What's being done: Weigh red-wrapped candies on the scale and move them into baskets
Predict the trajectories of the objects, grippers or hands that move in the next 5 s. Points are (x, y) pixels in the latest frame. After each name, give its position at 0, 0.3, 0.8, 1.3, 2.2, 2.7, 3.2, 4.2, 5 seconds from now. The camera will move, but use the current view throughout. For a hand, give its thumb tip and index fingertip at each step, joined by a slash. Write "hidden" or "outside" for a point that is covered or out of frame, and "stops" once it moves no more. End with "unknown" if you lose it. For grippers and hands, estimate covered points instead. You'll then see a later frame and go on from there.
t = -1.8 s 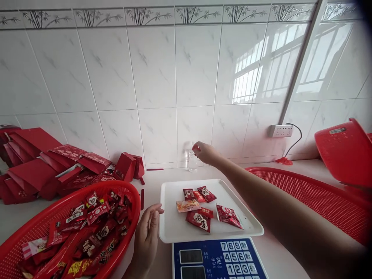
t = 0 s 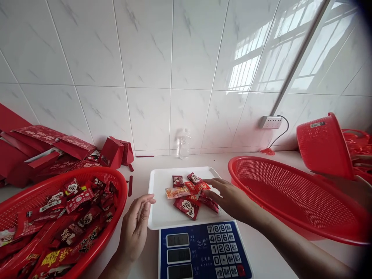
red candy packet with white end: (209, 201) (209, 201) (209, 201) (209, 201) (209, 198) (211, 195) (213, 191) (210, 202) hidden
left hand: (148, 203)/(153, 199) (117, 196)/(135, 178) (105, 193)/(133, 175) (109, 193)/(135, 176) (136, 210)/(146, 200) (136, 208)/(146, 201) (138, 206)/(147, 201) (143, 207)/(151, 204) (147, 208)/(153, 204)
right hand: (203, 189)/(200, 181) (270, 174)/(237, 165) (294, 197)/(250, 178) (290, 195)/(247, 180) (204, 201)/(198, 188) (204, 191)/(197, 182) (205, 183)/(202, 181) (204, 192)/(203, 197) (191, 204)/(184, 192)

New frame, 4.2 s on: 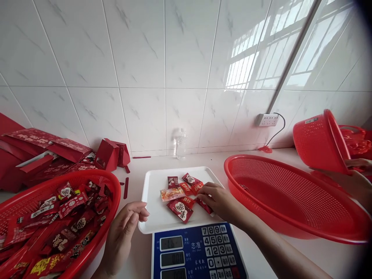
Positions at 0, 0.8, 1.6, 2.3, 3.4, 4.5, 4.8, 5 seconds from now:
red oval plastic basket: (291, 197) (291, 197) (291, 197) (291, 197) (291, 197) (291, 197) (317, 208) (286, 193)
red candy packet with white end: (205, 204) hidden hidden (211, 207) (205, 202) stops
right hand: (199, 193)/(198, 199) (185, 206)/(178, 194) (178, 223)/(173, 200) (177, 188)/(175, 183) (202, 210)/(193, 188) (297, 182)/(307, 162) (256, 200)/(254, 198) (236, 191)/(233, 185)

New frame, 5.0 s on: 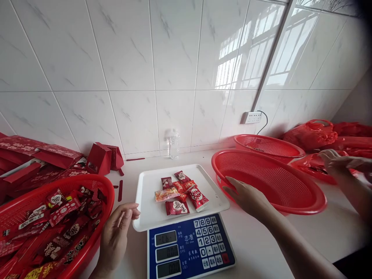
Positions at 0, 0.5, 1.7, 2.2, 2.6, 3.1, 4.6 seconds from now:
red candy packet with white end: (197, 198) (187, 193) (266, 197) stops
orange-yellow candy packet: (166, 194) (166, 194) (166, 194) (166, 194) (166, 194) (159, 192) (235, 163)
dark red candy packet with white label: (177, 207) (177, 207) (177, 207) (177, 207) (177, 207) hidden (240, 166)
small maroon candy packet: (167, 182) (167, 182) (167, 182) (167, 182) (167, 182) (161, 178) (232, 159)
slim bright red candy packet: (182, 197) (182, 197) (182, 197) (182, 197) (182, 197) hidden (238, 165)
right hand: (225, 184)/(223, 180) (184, 197)/(182, 185) (173, 184)/(174, 184) (213, 167)/(202, 165) (199, 189)/(194, 171) (157, 205)/(153, 192) (231, 152)/(235, 159)

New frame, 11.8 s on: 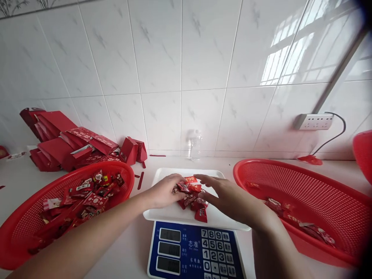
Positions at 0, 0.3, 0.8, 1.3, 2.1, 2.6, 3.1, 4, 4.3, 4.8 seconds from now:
small bright red candy packet: (191, 180) (191, 180) (191, 180) (191, 180) (191, 180) (191, 180) (192, 180) (193, 180) (197, 181) (198, 197)
handful of red candy packets: (187, 188) (193, 195) (193, 198) (192, 195) (186, 196) (188, 197) (188, 200) stops
left hand: (185, 195)/(190, 183) (187, 210)/(193, 207) (188, 213)/(191, 188) (193, 213)/(196, 198) (180, 198)/(184, 181) (187, 191)/(186, 180) unknown
right hand: (202, 190)/(193, 178) (202, 203)/(193, 188) (206, 205)/(191, 188) (209, 205)/(195, 183) (212, 177)/(206, 175) (212, 174)/(208, 169) (213, 175)/(209, 170) stops

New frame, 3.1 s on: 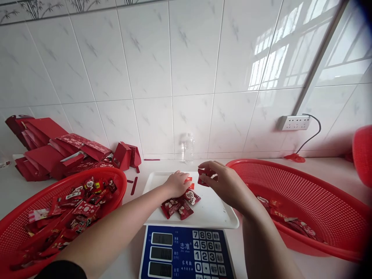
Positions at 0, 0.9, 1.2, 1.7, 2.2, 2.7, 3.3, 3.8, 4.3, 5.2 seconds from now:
small bright red candy packet: (185, 183) (187, 183) (190, 183) (191, 199) (190, 200) (184, 198) (186, 200) stops
small dark red candy packet: (205, 177) (204, 179) (205, 179) (205, 180) (197, 185) (191, 195) hidden hidden hidden hidden
right hand: (202, 176)/(198, 172) (202, 177)/(197, 171) (203, 177)/(198, 172) (202, 179)/(196, 173) (196, 185)/(188, 178) (191, 197)/(182, 188) (194, 201)/(179, 196) (195, 180)/(189, 172) (255, 216)/(246, 198) (237, 224)/(236, 215)

